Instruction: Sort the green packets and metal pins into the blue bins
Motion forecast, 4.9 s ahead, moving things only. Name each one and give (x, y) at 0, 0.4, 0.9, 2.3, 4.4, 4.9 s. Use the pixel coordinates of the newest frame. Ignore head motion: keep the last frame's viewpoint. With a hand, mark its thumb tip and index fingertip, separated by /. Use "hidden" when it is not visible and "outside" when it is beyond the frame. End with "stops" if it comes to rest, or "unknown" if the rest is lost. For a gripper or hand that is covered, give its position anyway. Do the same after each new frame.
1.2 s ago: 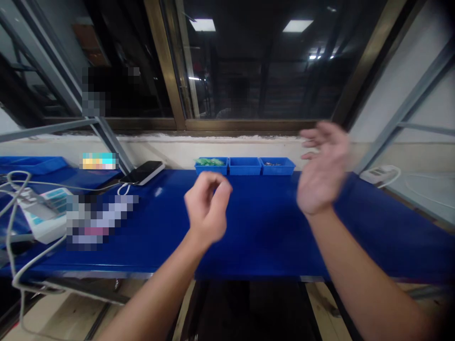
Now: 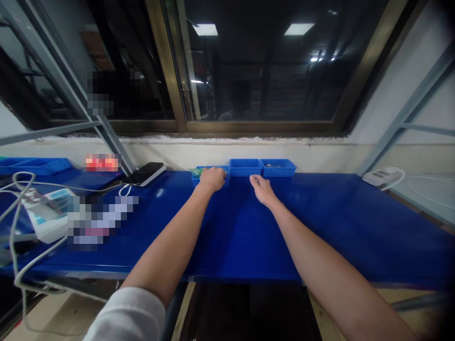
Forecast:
blue plastic bin: (210, 175) (235, 191) (244, 193) (250, 182) (212, 162) (205, 173)
bunch of green packets: (199, 172) (230, 185) (243, 187) (248, 208) stops
left hand: (224, 181)/(225, 180) (255, 198)/(256, 198) (230, 177)/(224, 185) (236, 178)/(239, 178) (211, 176)/(217, 169) (205, 178)/(206, 173)
right hand: (251, 177)/(250, 179) (255, 180)/(256, 178) (259, 183)/(259, 180) (269, 175)/(275, 182) (260, 175)/(258, 181) (256, 177)/(254, 185)

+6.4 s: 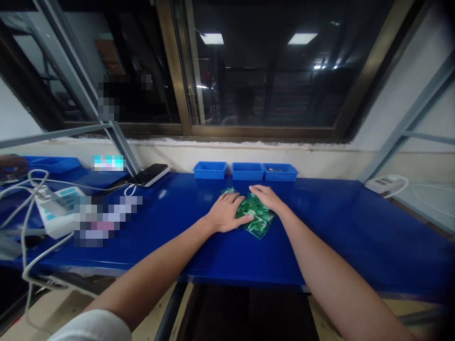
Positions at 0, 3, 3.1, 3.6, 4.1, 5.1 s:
blue plastic bin: (247, 171) (256, 177) (252, 179) (247, 179) (241, 181) (248, 175)
small batch of metal pins: hidden (259, 185) (256, 186) (253, 195) (254, 198) (255, 203)
left hand: (251, 217)/(246, 197) (257, 195)/(252, 190) (254, 193)/(252, 187) (256, 203)/(256, 188) (256, 203)/(255, 189) (254, 195)/(250, 194)
right hand: (250, 186)/(249, 190) (267, 180)/(266, 175) (265, 180)/(265, 175) (260, 185)/(262, 173) (257, 189)/(255, 174) (259, 186)/(261, 171)

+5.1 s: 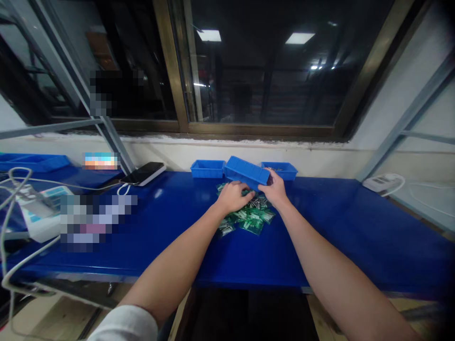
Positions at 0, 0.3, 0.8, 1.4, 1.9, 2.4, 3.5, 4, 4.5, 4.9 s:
blue plastic bin: (247, 173) (259, 165) (254, 175) (247, 177) (242, 172) (245, 167) stops
blue plastic bin: (281, 170) (281, 170) (281, 170) (281, 170) (281, 170) (278, 170) (283, 169) (258, 171) (247, 178) (253, 182)
large batch of metal pins: hidden hidden hidden (275, 169) (275, 169) hidden (273, 168) (248, 171) (245, 177) (252, 182)
left hand: (254, 194)/(250, 193) (256, 200)/(250, 188) (260, 204)/(250, 197) (246, 184)/(240, 182) (225, 178)/(219, 168) (231, 182)/(224, 169) (237, 175)/(235, 176) (238, 170)/(239, 173) (230, 174)/(230, 173) (240, 180)/(236, 176)
right hand: (258, 185)/(260, 170) (264, 175)/(274, 166) (265, 173)/(276, 170) (258, 179)/(259, 175) (254, 177)/(256, 173) (256, 173)/(260, 167) (268, 176)/(272, 174) (240, 184)/(238, 177) (262, 168)/(261, 169) (266, 175)/(266, 172)

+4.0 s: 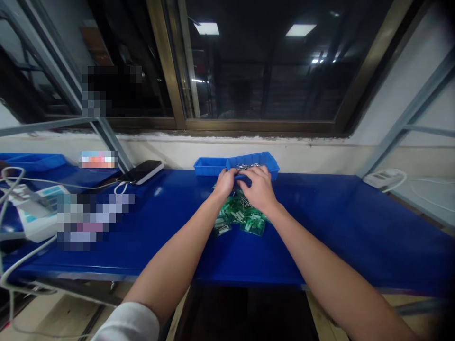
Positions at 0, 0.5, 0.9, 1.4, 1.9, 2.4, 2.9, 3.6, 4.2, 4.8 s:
blue plastic bin: (254, 167) (245, 174) (251, 178) (248, 182) (245, 184) (245, 181) (243, 176) (249, 169) (250, 172) (277, 158)
large batch of metal pins: (246, 168) (243, 174) (251, 178) (253, 185) (255, 191) (255, 196) (244, 198) stops
left hand: (237, 167)/(238, 169) (228, 171)/(229, 170) (238, 177)/(235, 173) (261, 212)/(261, 183) (262, 209)/(257, 181) (262, 207)/(251, 193) (264, 209)/(255, 191) (263, 214)/(256, 194) (229, 168)/(229, 176) (228, 163)/(229, 167)
right hand: (239, 181)/(237, 174) (260, 164)/(260, 166) (265, 172)/(265, 169) (264, 177)/(263, 168) (263, 184)/(259, 169) (263, 185)/(259, 169) (262, 184)/(258, 167) (266, 181)/(266, 161) (266, 166)/(277, 156) (276, 166)/(276, 165)

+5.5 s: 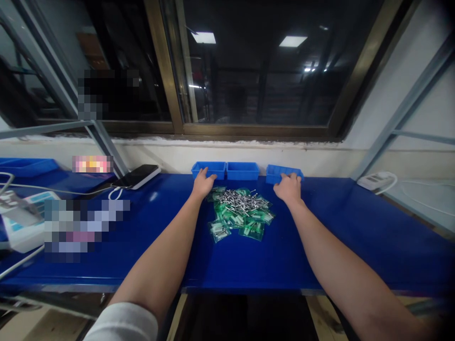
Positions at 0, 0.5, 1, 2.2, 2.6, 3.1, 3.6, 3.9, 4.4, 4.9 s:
left hand: (215, 175)/(209, 168) (220, 176)/(214, 168) (221, 170)/(211, 163) (249, 212)/(244, 193) (249, 207)/(246, 190) (244, 203)/(245, 194) (241, 198)/(241, 193) (240, 195)/(243, 191) (245, 205)/(242, 190) (241, 197)/(242, 191)
right hand: (278, 183)/(281, 175) (265, 187)/(273, 172) (268, 172)/(279, 164) (243, 196)/(243, 188) (244, 193)/(245, 186) (240, 198)/(243, 184) (240, 199)/(239, 190) (243, 198)/(241, 192) (247, 195)/(243, 188) (242, 199)/(244, 190)

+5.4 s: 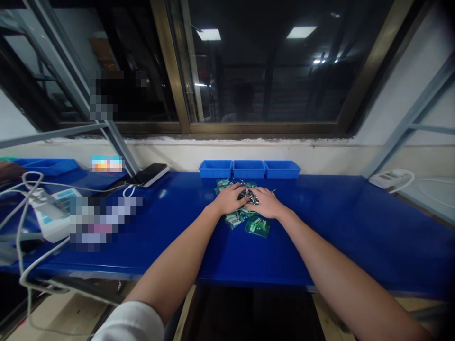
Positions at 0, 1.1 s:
right hand: (246, 204)/(248, 189) (256, 192)/(252, 186)

